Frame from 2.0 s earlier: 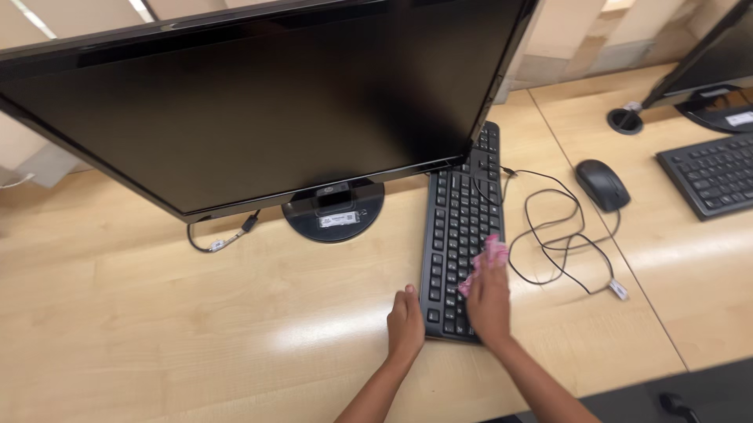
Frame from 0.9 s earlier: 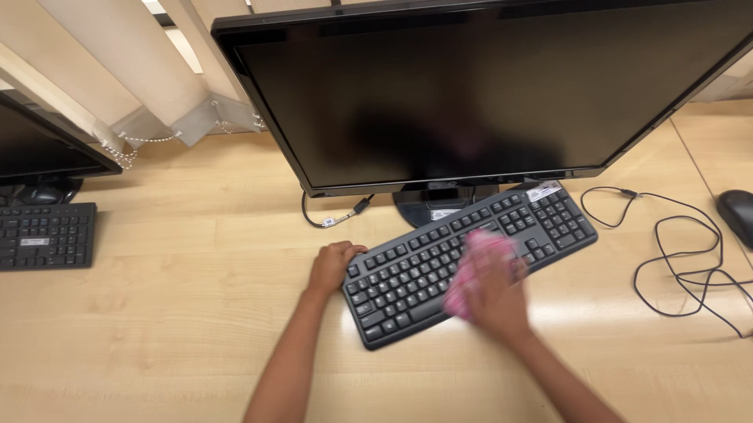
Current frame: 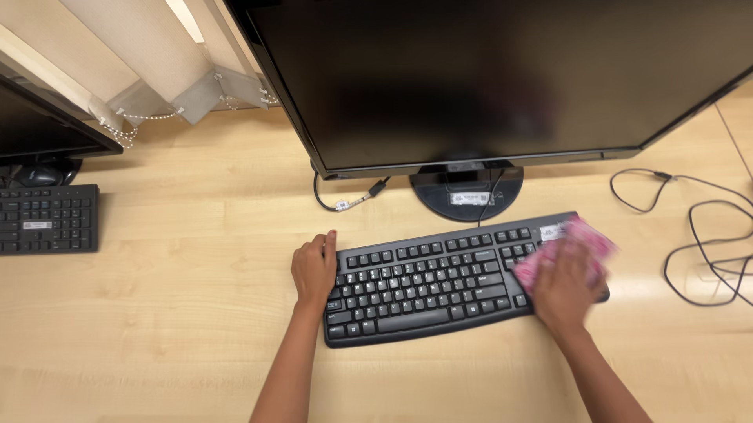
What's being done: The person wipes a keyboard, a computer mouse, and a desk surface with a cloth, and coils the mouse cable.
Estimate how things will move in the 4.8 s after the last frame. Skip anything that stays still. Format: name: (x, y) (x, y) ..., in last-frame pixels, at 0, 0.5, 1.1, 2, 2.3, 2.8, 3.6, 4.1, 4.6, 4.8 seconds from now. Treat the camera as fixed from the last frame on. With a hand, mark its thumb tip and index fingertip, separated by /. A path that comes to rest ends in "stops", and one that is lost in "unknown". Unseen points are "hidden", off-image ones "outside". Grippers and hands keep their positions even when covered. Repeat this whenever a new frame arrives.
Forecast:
black keyboard: (459, 280) (466, 286) (465, 283) (462, 285) (468, 261) (466, 220) (460, 213) stops
pink patterned cloth: (565, 255) (455, 237) (372, 270) (593, 251) (599, 235) (580, 202) (559, 294) (485, 295) (446, 286) (525, 275)
left hand: (332, 234)/(329, 246) (342, 279)/(332, 253) (323, 282)/(333, 255) (386, 361)/(339, 281) (389, 330)/(340, 255) (384, 275)/(336, 209) (377, 282)/(354, 259) (394, 308)/(376, 273) (393, 303)/(376, 272) (393, 301)/(377, 272)
right hand: (544, 261)/(567, 237) (439, 270)/(442, 234) (370, 311)/(359, 277) (600, 273)/(605, 253) (608, 244)/(606, 233) (589, 200)/(590, 193) (609, 271)/(555, 257) (465, 324)/(459, 287) (431, 309)/(424, 276) (506, 288)/(505, 256)

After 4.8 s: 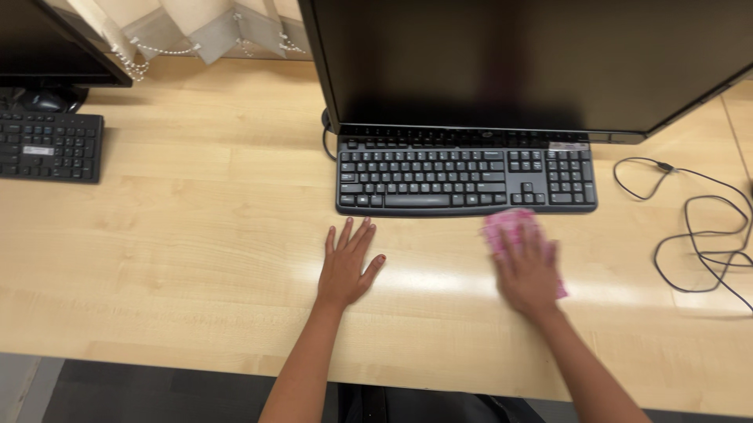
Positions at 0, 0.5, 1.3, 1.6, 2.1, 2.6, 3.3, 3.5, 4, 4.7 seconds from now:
pink patterned cloth: (518, 244) (489, 261) (505, 266) (448, 277) (564, 318) (505, 325) (432, 298) (450, 276) (329, 319) (449, 248)
left hand: (384, 255)/(371, 226) (382, 255)/(369, 226) (382, 259)/(367, 226) (381, 275)/(367, 240) (337, 291)/(314, 264) (335, 289)/(311, 263) (340, 305)/(319, 274) (339, 317)/(321, 277) (322, 308)/(308, 265) (361, 249)/(334, 220)
right hand: (497, 256)/(501, 225) (461, 278)/(474, 243) (479, 283)/(487, 249) (423, 297)/(425, 265) (539, 322)/(553, 292) (480, 338)/(493, 307) (412, 321)/(415, 288) (423, 285)/(435, 256) (317, 353)/(312, 315) (440, 267)/(443, 234)

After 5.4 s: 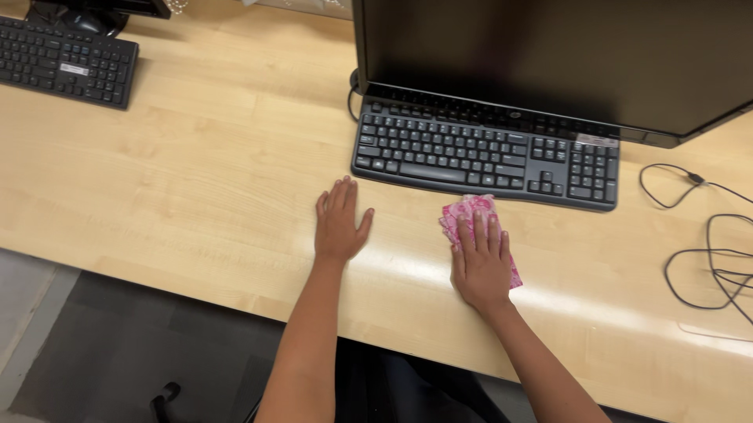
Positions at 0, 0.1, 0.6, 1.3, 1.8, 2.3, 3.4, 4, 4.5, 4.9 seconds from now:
pink patterned cloth: (475, 233) (473, 232) (384, 225) (443, 263) (543, 302) (573, 290) (563, 273) (617, 250) (634, 258) (605, 259)
left hand: (369, 211)/(352, 182) (371, 211)/(351, 182) (384, 231)/(366, 187) (385, 217)/(377, 198) (457, 246)/(453, 216) (451, 245)/(452, 218) (501, 245)/(508, 222) (546, 262)/(547, 227) (537, 263)/(540, 228) (536, 266)/(534, 224)
right hand: (462, 247)/(472, 217) (449, 243)/(460, 214) (370, 253)/(366, 223) (421, 284)/(428, 252) (518, 324)/(531, 289) (551, 306)/(560, 274) (549, 263)/(564, 231) (606, 237)/(620, 208) (619, 249)/(631, 218) (586, 270)/(594, 235)

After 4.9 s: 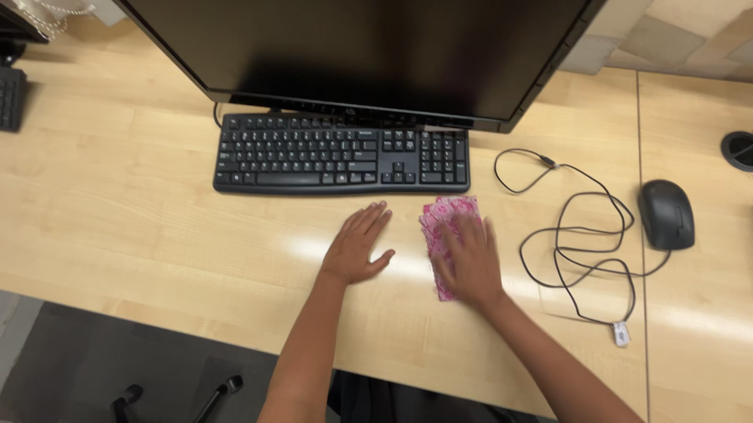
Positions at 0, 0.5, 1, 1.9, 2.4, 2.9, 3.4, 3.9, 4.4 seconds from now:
pink patterned cloth: (451, 241) (456, 206) (482, 165) (460, 218) (463, 265) (397, 229) (442, 291) (517, 356) outside
left hand: (391, 253)/(388, 212) (391, 250)/(387, 208) (391, 252)/(388, 211) (392, 250)/(389, 210) (394, 251)/(390, 210) (398, 251)/(391, 205) (399, 249)/(395, 208) (395, 245)/(390, 207) (584, 240)/(579, 188)
right hand: (433, 253)/(440, 218) (448, 222)/(438, 194) (469, 191)/(476, 162) (457, 244)/(455, 214) (455, 265)/(473, 240) (406, 225)/(413, 195) (454, 284)/(457, 249) (476, 332)/(464, 295) (559, 367)/(535, 333)

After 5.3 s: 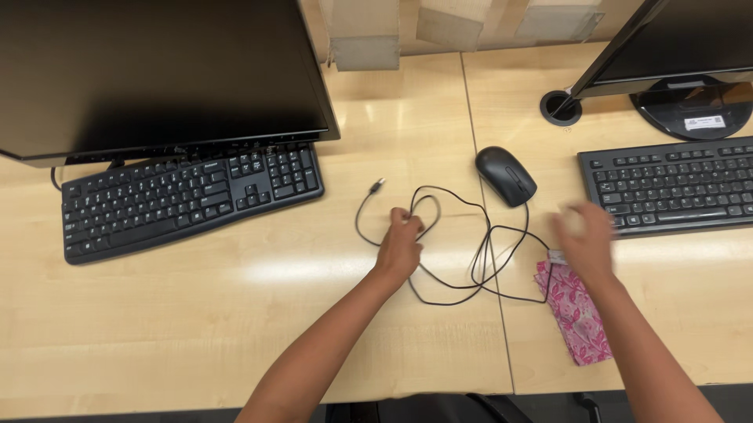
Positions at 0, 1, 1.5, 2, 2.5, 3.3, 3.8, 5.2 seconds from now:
black wired mouse: (506, 175) (430, 203) (432, 204) (383, 166) (438, 220) (371, 159) (434, 227) (444, 237)
left hand: (418, 249)/(420, 231) (437, 201)/(428, 166) (418, 197)/(427, 178) (402, 168)/(371, 150) (435, 218)/(442, 184) (388, 157)/(356, 139) (448, 247)/(445, 195) (445, 263)/(464, 206)
right hand: (557, 218)/(568, 209) (479, 205)/(469, 196) (457, 171)/(446, 168) (453, 253)/(443, 242) (445, 160)/(454, 162) (420, 305)/(421, 302) (480, 146)/(491, 147) (515, 139)/(495, 121)

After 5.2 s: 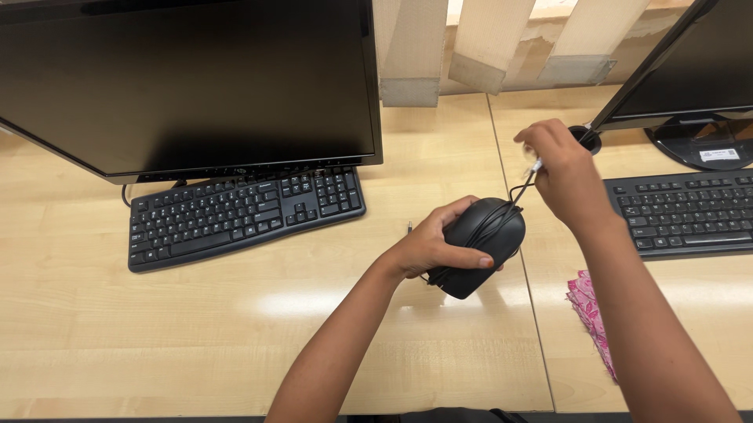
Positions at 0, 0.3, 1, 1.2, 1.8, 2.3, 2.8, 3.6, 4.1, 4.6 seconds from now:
black wired mouse: (476, 247) (459, 225) (367, 159) (412, 176) (452, 197) (426, 188) (433, 185) (500, 245) (452, 191) (460, 230)
left hand: (485, 264)/(499, 216) (457, 232)/(479, 186) (355, 148)/(384, 117) (410, 169)/(419, 136) (458, 188)/(448, 160) (449, 190)/(418, 166) (440, 169)/(423, 153) (512, 259)/(518, 207) (467, 191)/(444, 143) (467, 225)/(471, 191)
right hand: (544, 158)/(525, 142) (504, 189)/(500, 179) (570, 229)/(578, 246) (571, 215)/(569, 200) (441, 258)/(441, 238) (464, 296)/(466, 287) (415, 331)/(403, 327) (575, 177)/(569, 166) (432, 302)/(432, 300) (504, 188)/(513, 185)

